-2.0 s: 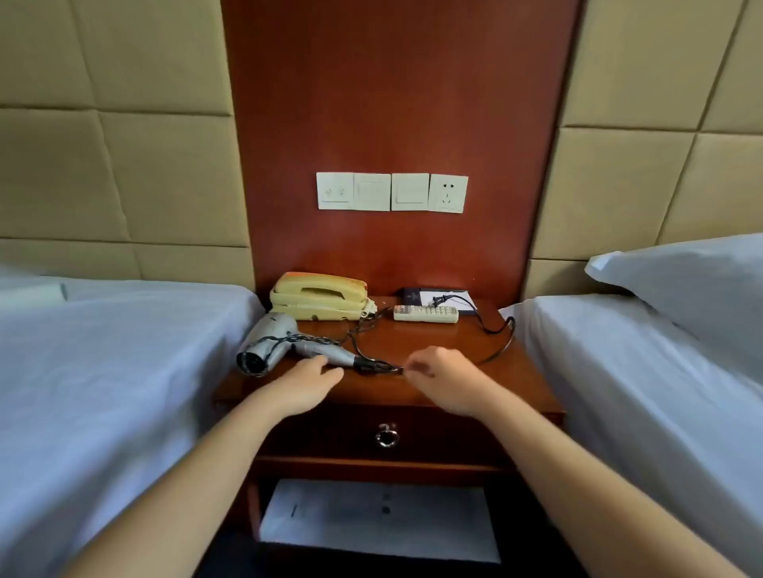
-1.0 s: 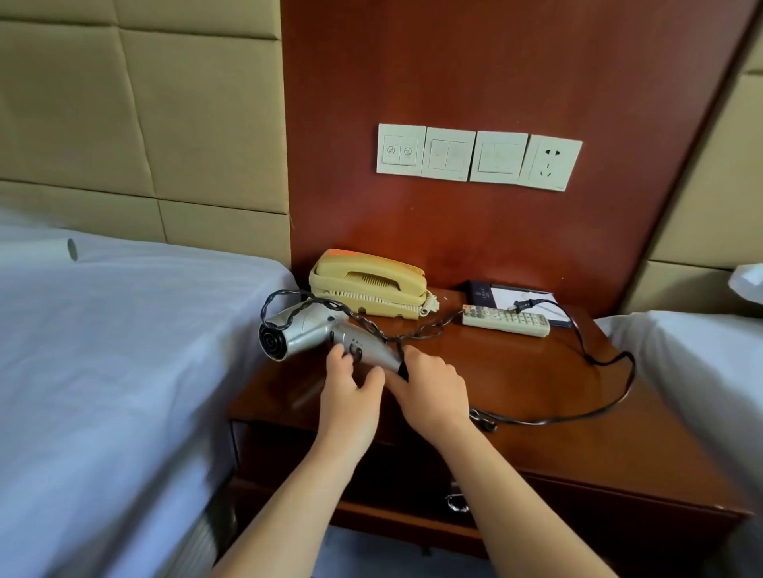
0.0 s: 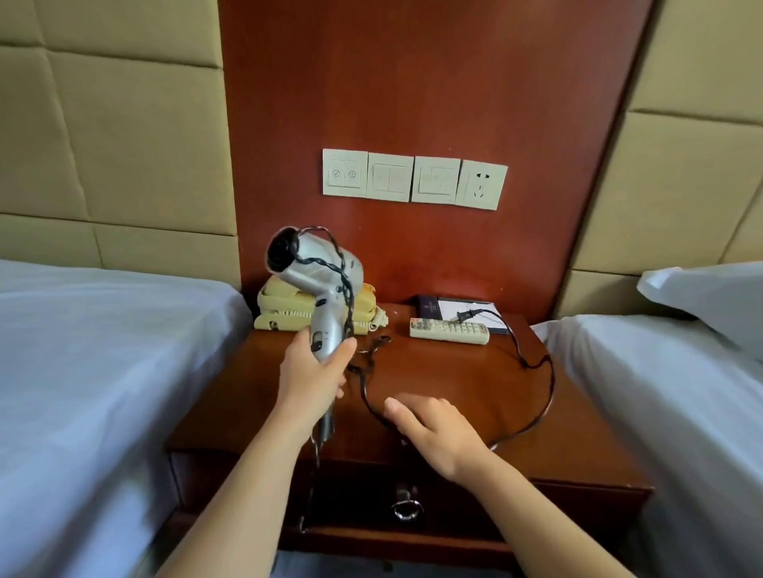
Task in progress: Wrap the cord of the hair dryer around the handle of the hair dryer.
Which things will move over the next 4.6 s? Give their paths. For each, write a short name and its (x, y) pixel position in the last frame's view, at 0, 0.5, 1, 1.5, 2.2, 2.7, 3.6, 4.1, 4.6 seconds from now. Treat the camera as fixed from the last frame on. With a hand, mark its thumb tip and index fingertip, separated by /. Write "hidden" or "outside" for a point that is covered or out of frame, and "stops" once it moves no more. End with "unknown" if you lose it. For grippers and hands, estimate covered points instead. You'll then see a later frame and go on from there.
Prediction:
silver hair dryer: (328, 290) (393, 308) (326, 312) (378, 324) (349, 311) (259, 317) (377, 309) (387, 300) (280, 341)
black hair dryer cord: (387, 420) (447, 357) (522, 370) (418, 380) (452, 358) (500, 367) (497, 418) (494, 438) (441, 378)
left hand: (351, 338)/(336, 336) (405, 356)/(392, 351) (351, 353)/(339, 352) (399, 363)/(390, 366) (368, 363)/(354, 355) (284, 359)/(267, 356) (392, 354)/(374, 350) (406, 345)/(383, 338) (339, 338)/(329, 350)
right hand: (380, 400)/(396, 431) (454, 350)/(469, 385) (567, 366)/(564, 394) (447, 377)/(435, 352) (466, 353)/(478, 377) (558, 358)/(568, 380) (503, 372)/(481, 376) (424, 371)/(418, 404) (454, 380)/(472, 381)

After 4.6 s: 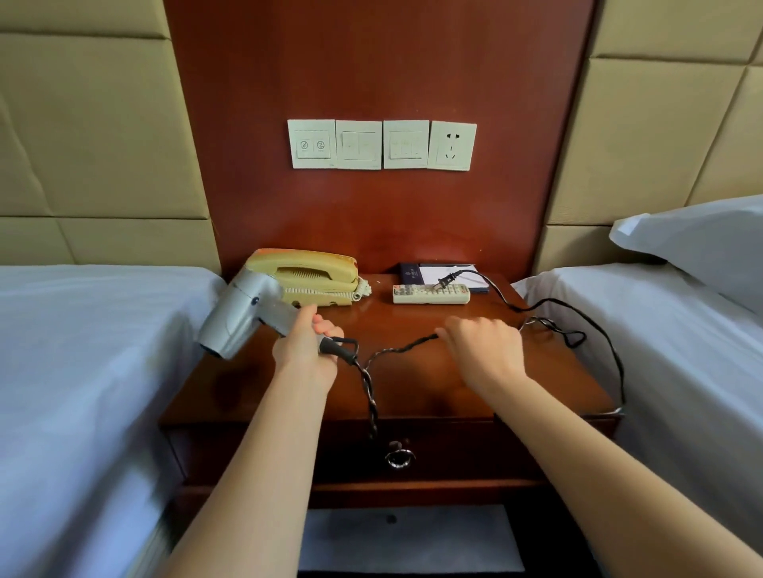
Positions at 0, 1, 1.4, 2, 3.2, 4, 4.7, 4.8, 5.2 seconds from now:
silver hair dryer: (260, 307) (272, 264) (299, 247) (310, 241) (453, 338) (449, 358) (383, 262) (367, 259) (375, 274)
black hair dryer cord: (427, 340) (416, 348) (451, 343) (429, 349) (472, 284) (487, 285) (437, 331) (428, 336) (401, 330)
left hand: (321, 306)/(312, 316) (321, 292)/(308, 298) (327, 302)/(308, 297) (322, 300)/(297, 285) (424, 324)/(412, 372) (406, 349)/(388, 391) (342, 294)/(367, 300) (325, 291)/(350, 286) (329, 297)/(348, 309)
right hand: (437, 336)/(454, 336) (417, 338)/(452, 360) (454, 327)/(502, 346) (433, 341)/(468, 364) (435, 289)/(487, 296) (469, 283)/(506, 303) (437, 328)/(473, 346) (426, 335)/(457, 346) (407, 331)/(422, 340)

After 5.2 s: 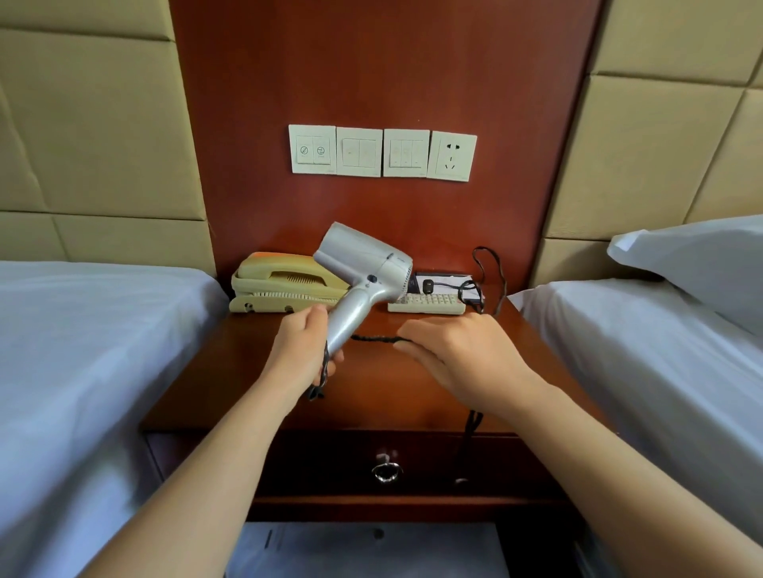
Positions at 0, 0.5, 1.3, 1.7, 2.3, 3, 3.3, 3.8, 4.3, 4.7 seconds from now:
silver hair dryer: (367, 281) (417, 304) (423, 361) (429, 348) (450, 362) (440, 353) (419, 348) (440, 373) (476, 428) (418, 315)
black hair dryer cord: (391, 340) (466, 410) (434, 337) (453, 332) (459, 335) (464, 323) (462, 343) (472, 313) (465, 331) (496, 399)
left hand: (320, 303)/(339, 316) (398, 357)/(389, 346) (379, 347)/(370, 363) (377, 341)/(365, 372) (393, 362)/(381, 388) (400, 333)/(365, 373) (381, 334)/(338, 366) (394, 346)/(353, 376) (416, 379)/(378, 407) (370, 330)/(391, 372)
right hand: (396, 341)/(412, 350) (398, 325)/(404, 335) (411, 337)/(431, 348) (437, 329)/(466, 325) (440, 339)/(447, 330) (459, 320)/(483, 326) (453, 357)/(476, 369) (459, 310)/(471, 332) (466, 317)/(478, 336) (443, 341)/(451, 362)

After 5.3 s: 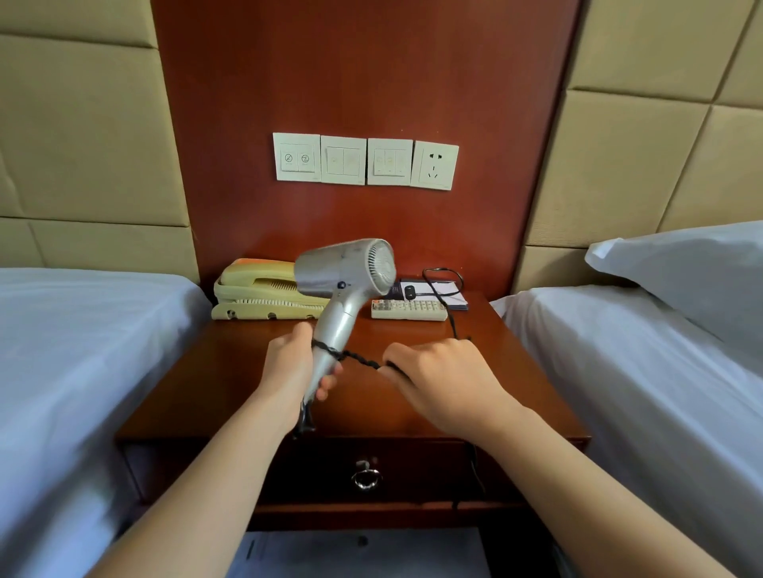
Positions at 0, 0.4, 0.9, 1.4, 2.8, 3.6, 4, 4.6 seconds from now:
silver hair dryer: (346, 290) (406, 319) (431, 325) (427, 328) (342, 338) (410, 327) (408, 318) (405, 305)
black hair dryer cord: (372, 362) (385, 371) (468, 431) (471, 425) (439, 364) (454, 390) (432, 381) (394, 365)
left hand: (310, 329)/(334, 349) (347, 319)/(346, 363) (412, 385)/(377, 364) (414, 369)/(374, 367) (329, 361)/(287, 379) (405, 347)/(371, 356) unknown
right hand: (381, 364)/(400, 372) (402, 349)/(419, 372) (418, 344)/(419, 374) (415, 347)/(457, 378) (477, 334)/(491, 344) (434, 401)/(410, 373) (408, 385)/(413, 346) (408, 353)/(398, 346)

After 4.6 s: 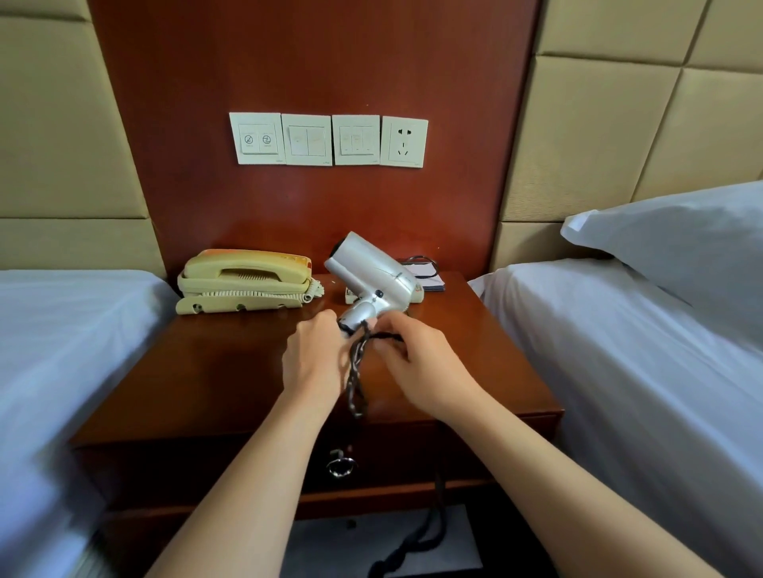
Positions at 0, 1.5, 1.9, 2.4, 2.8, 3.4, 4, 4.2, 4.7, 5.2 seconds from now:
silver hair dryer: (373, 288) (331, 299) (334, 292) (334, 291) (393, 367) (398, 309) (369, 283) (386, 296) (428, 315) (425, 322)
black hair dryer cord: (361, 352) (319, 394) (355, 349) (409, 289) (427, 296) (410, 381) (392, 353) (396, 352) (430, 355) (440, 355)
left hand: (346, 320)/(337, 335) (292, 341)/(298, 356) (320, 319)/(312, 349) (314, 313)/(294, 345) (342, 363)/(304, 382) (344, 324)/(359, 345) (342, 293)/(356, 318) (365, 298)/(373, 328) (407, 316)/(413, 326) (414, 332)/(418, 339)
right hand: (375, 338)/(365, 332) (367, 394)/(309, 378) (322, 394)/(341, 401) (436, 272)/(482, 313) (455, 254)/(497, 292) (439, 310)/(473, 340) (410, 343)/(441, 358) (411, 324)/(420, 340) (428, 301)/(438, 316) (416, 302)/(438, 309)

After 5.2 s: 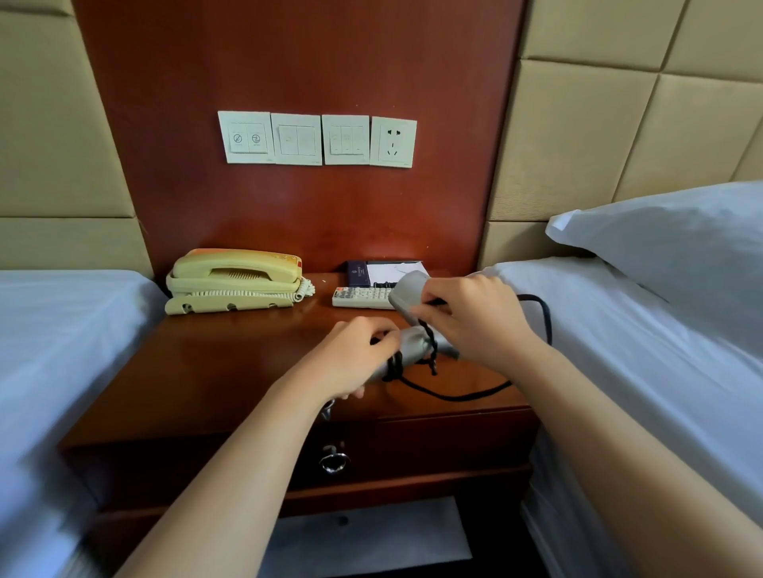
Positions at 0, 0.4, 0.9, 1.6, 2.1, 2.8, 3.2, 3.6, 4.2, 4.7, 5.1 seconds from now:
silver hair dryer: (415, 319) (415, 295) (433, 323) (347, 305) (334, 318) (314, 316) (306, 307) (287, 321) (293, 317) (317, 349) (341, 375)
black hair dryer cord: (429, 352) (421, 372) (430, 328) (402, 297) (375, 300) (368, 292) (371, 278) (364, 294) (352, 296) (369, 295) (369, 318)
white remote control: (366, 297) (366, 297) (366, 297) (366, 297) (366, 297) (361, 292) (365, 292) (359, 299) (343, 291) (362, 290) (362, 290)
left hand: (405, 329)/(408, 336) (413, 330)/(399, 341) (416, 327)/(398, 347) (327, 305)/(324, 328) (313, 316)/(313, 339) (298, 317)/(295, 345) (284, 305)/(287, 330) (266, 319)/(266, 343) (279, 317)/(280, 339) (287, 336)/(274, 366) (288, 368)/(277, 405)
right hand: (406, 300)/(427, 306) (384, 312)/(395, 325) (431, 332)/(484, 333) (415, 300)/(435, 297) (390, 312)/(402, 312) (392, 296)/(386, 305) (405, 274)/(397, 281) (394, 295)/(392, 303) (375, 299)/(371, 301) (386, 295)/(406, 293) (401, 307)/(402, 299)

